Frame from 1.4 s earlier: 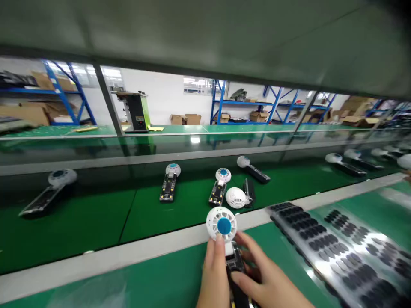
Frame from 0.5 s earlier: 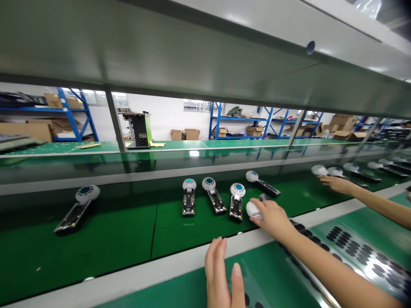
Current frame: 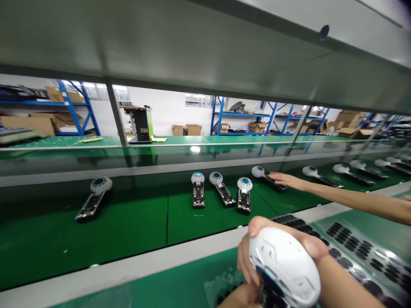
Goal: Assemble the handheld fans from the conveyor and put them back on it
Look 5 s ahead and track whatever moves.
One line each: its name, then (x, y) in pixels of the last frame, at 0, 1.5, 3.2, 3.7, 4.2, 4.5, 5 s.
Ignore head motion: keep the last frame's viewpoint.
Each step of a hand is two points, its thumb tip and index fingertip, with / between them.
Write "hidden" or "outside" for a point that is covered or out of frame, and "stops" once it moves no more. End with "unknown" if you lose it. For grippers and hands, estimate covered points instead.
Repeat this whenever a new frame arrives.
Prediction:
white-headed handheld fan: (281, 272) (228, 249) (228, 226) (233, 178) stops
white-headed handheld fan: (198, 189) (198, 189) (198, 189) (251, 178) (220, 266) (216, 261) (219, 271)
left hand: (259, 253)/(273, 251) (211, 242)/(218, 234) unknown

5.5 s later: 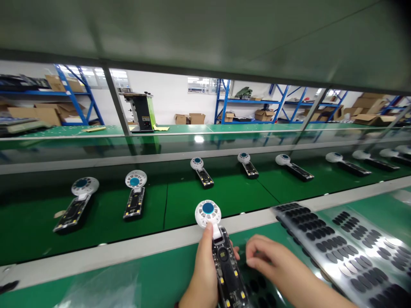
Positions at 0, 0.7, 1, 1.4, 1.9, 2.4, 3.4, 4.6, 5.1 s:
white-headed handheld fan: (220, 252) (223, 249) (223, 247) (222, 246) (224, 240) (259, 173) stops
white-headed handheld fan: (201, 172) (201, 172) (201, 172) (201, 172) (201, 172) (234, 165) (217, 254) (222, 253) (222, 252)
left hand: (212, 224)/(229, 238) (220, 226)/(231, 229) (221, 226)/(231, 226) (217, 225)/(230, 231) (211, 225)/(226, 224) (206, 221)/(217, 220) (194, 218)/(223, 234) unknown
right hand: (250, 262)/(251, 269) (236, 256)/(235, 262) (237, 257)/(232, 263) (235, 257)/(227, 265) (230, 257)/(227, 231) (237, 170)/(239, 167) (248, 283)/(233, 279) (233, 257)/(233, 264) (234, 257)/(231, 264)

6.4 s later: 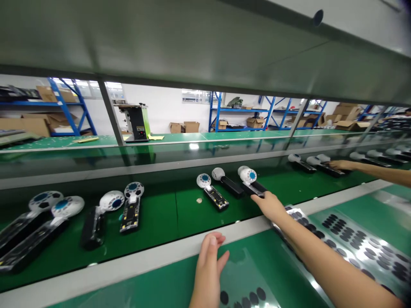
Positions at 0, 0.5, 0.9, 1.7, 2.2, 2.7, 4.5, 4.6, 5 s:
white-headed handheld fan: (252, 184) (198, 250) (205, 244) (219, 266) (223, 264) (224, 261) (247, 170) stops
white-headed handheld fan: (212, 191) (212, 191) (212, 191) (212, 191) (212, 191) (212, 191) (268, 174) (256, 184) (210, 259)
left hand: (209, 235)/(219, 237) (185, 226)/(206, 234) (201, 226)/(200, 220) (212, 235)/(224, 231) (215, 235)/(227, 236) (218, 236)/(224, 234) unknown
right hand: (253, 196)/(257, 196) (236, 293)/(226, 283) (235, 298)/(219, 287) (239, 258)/(242, 268) (237, 274)/(241, 281) (237, 277)/(236, 285) (268, 185)/(271, 184) (260, 201)/(262, 197) (266, 290)/(250, 277)

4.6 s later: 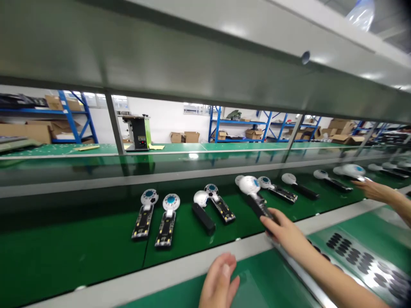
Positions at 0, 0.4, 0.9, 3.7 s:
white-headed handheld fan: (257, 199) (210, 284) (230, 291) (218, 193)
soccer-ball patterned handheld fan: (219, 202) (219, 202) (219, 202) (258, 195)
left hand: (223, 263)/(228, 257) (200, 248)/(223, 267) (213, 259)/(237, 282) (210, 256)/(222, 257)
right hand: (262, 218)/(263, 213) outside/(253, 305) outside (263, 202)/(261, 201)

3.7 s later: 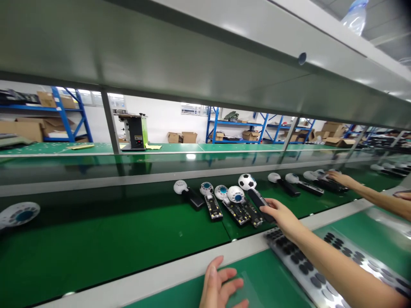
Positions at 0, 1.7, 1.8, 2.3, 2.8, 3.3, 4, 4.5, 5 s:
soccer-ball patterned handheld fan: (255, 195) (219, 278) (220, 278) (228, 300) (223, 307) outside (225, 306) (226, 302) (224, 299)
soccer-ball patterned handheld fan: (211, 200) (211, 200) (211, 200) (288, 245) (296, 272) stops
left hand: (207, 257)/(219, 258) (205, 253)/(226, 273) (206, 254)/(226, 268) (217, 262)/(230, 274) (210, 258)/(225, 277) (210, 257)/(232, 278) (212, 260)/(233, 278) (214, 263)/(230, 269) (214, 263)/(224, 254)
right hand: (260, 202)/(258, 201) (287, 240)/(288, 224) (255, 215)/(256, 200) (310, 256)/(299, 236) outside outside outside outside outside

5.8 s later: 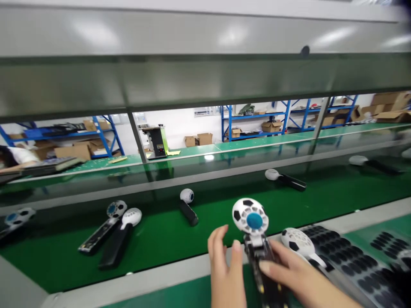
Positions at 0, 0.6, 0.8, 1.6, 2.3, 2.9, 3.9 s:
soccer-ball patterned handheld fan: (259, 250) (249, 194) stops
white-headed handheld fan: (188, 206) (204, 201) (225, 217) (249, 259) (251, 260) (250, 259) hidden
white-headed handheld fan: (121, 236) (121, 236) (121, 236) (121, 236) (121, 236) (121, 236) (204, 216)
left hand: (233, 240)/(226, 230) (208, 203)/(206, 201) (221, 220)/(213, 212) (237, 262)/(228, 255) (239, 270)/(233, 260) (238, 271)/(234, 261) (209, 213)/(202, 208)
right hand: (258, 259)/(248, 244) outside/(265, 297) unknown

